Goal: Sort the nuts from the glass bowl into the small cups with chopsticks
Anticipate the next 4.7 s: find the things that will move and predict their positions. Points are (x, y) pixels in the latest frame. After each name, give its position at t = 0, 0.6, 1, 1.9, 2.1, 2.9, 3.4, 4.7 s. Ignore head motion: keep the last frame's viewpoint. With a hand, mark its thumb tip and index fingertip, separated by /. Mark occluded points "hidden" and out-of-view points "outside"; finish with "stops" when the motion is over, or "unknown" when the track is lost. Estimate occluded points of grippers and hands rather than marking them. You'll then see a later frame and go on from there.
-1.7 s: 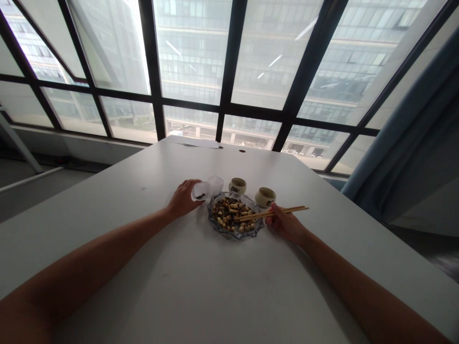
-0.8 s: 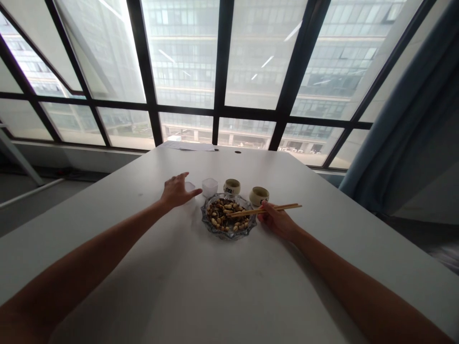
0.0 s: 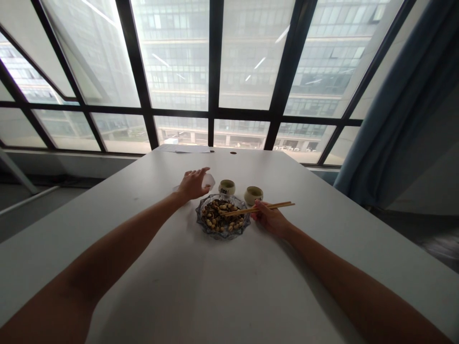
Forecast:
pair of wooden chopsticks: (260, 209) (259, 209) (260, 207) (279, 190) (269, 195) (249, 197) (268, 213) (268, 223)
pale green ceramic cup: (227, 188) (228, 186) (228, 179) (229, 184) (228, 186) stops
left hand: (208, 188)/(209, 169) (235, 194)/(227, 182) (226, 188)/(230, 172) (235, 192)/(227, 179) (234, 194)/(225, 185) (186, 188)/(177, 180) (194, 197)/(183, 186) (195, 199)/(186, 188)
right hand: (256, 200)/(255, 208) (257, 200)/(254, 208) (258, 199)/(255, 207) (265, 177)/(261, 192) (251, 188)/(256, 203) (231, 193)/(240, 208) (254, 201)/(254, 216) (250, 210)/(251, 225)

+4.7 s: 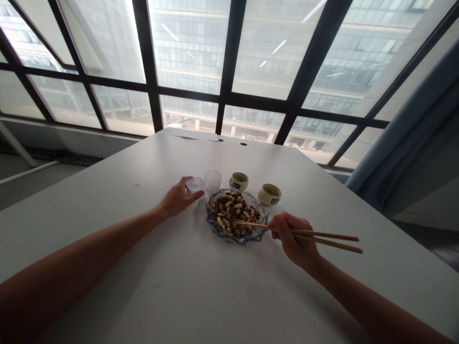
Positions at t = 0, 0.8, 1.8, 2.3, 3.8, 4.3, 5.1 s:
pair of wooden chopsticks: (296, 233) (297, 224) (292, 215) (288, 215) (257, 194) (241, 198) (279, 213)
right hand: (275, 215)/(271, 231) (271, 209)/(273, 225) (281, 200)/(277, 216) (286, 201)/(281, 213) (238, 186)/(239, 195) (221, 193)/(223, 197) (258, 205)/(263, 215)

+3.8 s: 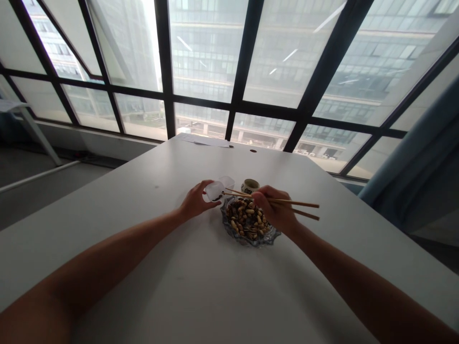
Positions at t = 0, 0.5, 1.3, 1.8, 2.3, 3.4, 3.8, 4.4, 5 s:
pair of wooden chopsticks: (271, 201) (256, 204) (292, 220) (302, 218) (306, 220) (307, 222) (306, 222) (306, 221) (311, 223)
small translucent plastic cup: (227, 183) (227, 183) (227, 183) (227, 183) (227, 183) (230, 184) (239, 179) (231, 185) (229, 186)
left hand: (221, 203)/(215, 183) (221, 201)/(214, 183) (218, 197)/(210, 182) (217, 196)/(208, 182) (217, 195)/(207, 182) (233, 188)/(225, 170) (231, 187)/(241, 170) (235, 190)/(228, 171) (257, 196)/(249, 181)
right hand: (254, 193)/(254, 201) (237, 199)/(238, 202) (272, 212)/(276, 221) (285, 206)/(282, 219) (304, 207)/(293, 215) (309, 208)/(294, 216) (309, 209)/(293, 216) (309, 209)/(293, 216) (312, 208)/(298, 217)

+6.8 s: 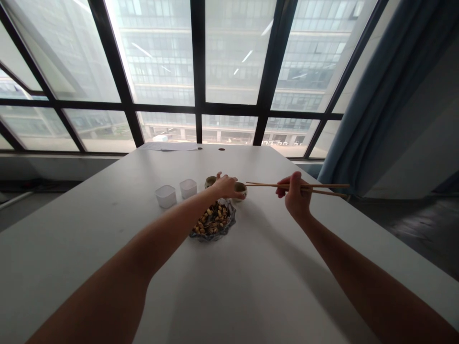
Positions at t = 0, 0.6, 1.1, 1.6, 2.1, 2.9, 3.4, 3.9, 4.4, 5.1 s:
pair of wooden chopsticks: (296, 187) (236, 209) (246, 212) (252, 207) (248, 207) (247, 206) (247, 206) (251, 204) stops
left hand: (245, 198)/(237, 182) (173, 187)/(168, 179) (172, 190)/(162, 181) (174, 191)/(165, 183) (174, 191)/(167, 186) (177, 202)/(173, 185) (178, 201)/(171, 184) (175, 195)/(160, 183) (194, 191)/(185, 175) (197, 188)/(186, 172)
right hand: (296, 171)/(278, 186) (221, 200)/(226, 215) (231, 201)/(234, 214) (231, 199)/(235, 212) (232, 199)/(234, 210) (241, 194)/(241, 205) (243, 193)/(242, 205) (246, 193)/(245, 204) (248, 192)/(245, 203) (251, 191)/(246, 202)

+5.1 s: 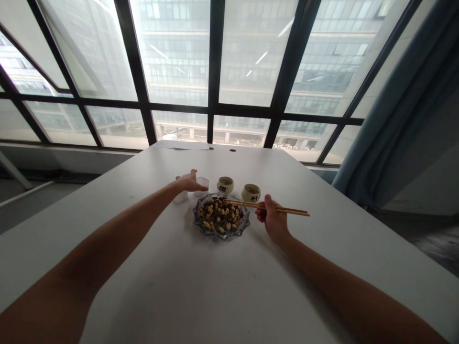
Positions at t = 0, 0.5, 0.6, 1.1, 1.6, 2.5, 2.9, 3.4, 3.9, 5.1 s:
pair of wooden chopsticks: (268, 207) (270, 206) (271, 205) (271, 200) (266, 202) (264, 208) (261, 214) (263, 214) (265, 205) (264, 209)
pale green ceramic cup: (225, 185) (227, 184) (228, 180) (233, 180) (225, 184) stops
left hand: (210, 188)/(199, 171) (228, 193)/(228, 178) (225, 191)/(231, 176) (230, 191)/(238, 173) (230, 193)/(223, 180) (186, 188)/(175, 175) (189, 193)/(176, 180) (189, 194)/(178, 183) (190, 195)/(181, 182) (187, 193)/(177, 180)
right hand: (267, 194)/(260, 205) (270, 192)/(262, 204) (272, 191)/(264, 202) (263, 190)/(259, 196) (251, 192)/(252, 205) (250, 197)/(245, 208) (246, 203)/(244, 215) (248, 202)/(247, 217) (264, 189)/(257, 203) (263, 194)/(257, 207)

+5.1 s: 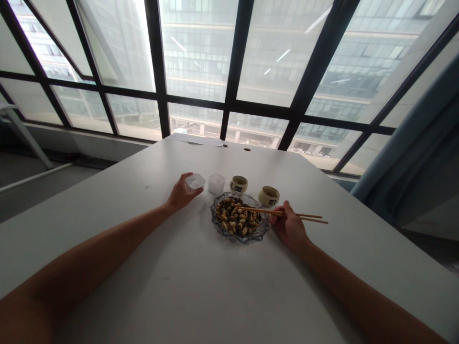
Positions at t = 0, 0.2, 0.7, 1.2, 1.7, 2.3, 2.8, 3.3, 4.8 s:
pair of wooden chopsticks: (284, 214) (281, 214) (285, 213) (289, 215) (285, 220) (288, 209) (288, 211) (324, 204) (289, 217)
small translucent plastic cup: (217, 184) (217, 184) (217, 184) (221, 178) (225, 179) stops
left hand: (202, 189)/(193, 174) (202, 187)/(190, 175) (216, 189)/(209, 172) (221, 185)/(218, 167) (218, 186)/(225, 168) (237, 186)/(228, 167) (243, 193)/(247, 172) (255, 193)/(250, 174) (221, 180)/(221, 172)
right hand: (285, 199)/(276, 212) (282, 199)/(274, 212) (286, 198)/(276, 211) (289, 199)/(275, 215) (277, 204)/(267, 220) (291, 192)/(284, 208) (290, 194)/(284, 210) (333, 189)/(316, 199) (275, 204)/(271, 223)

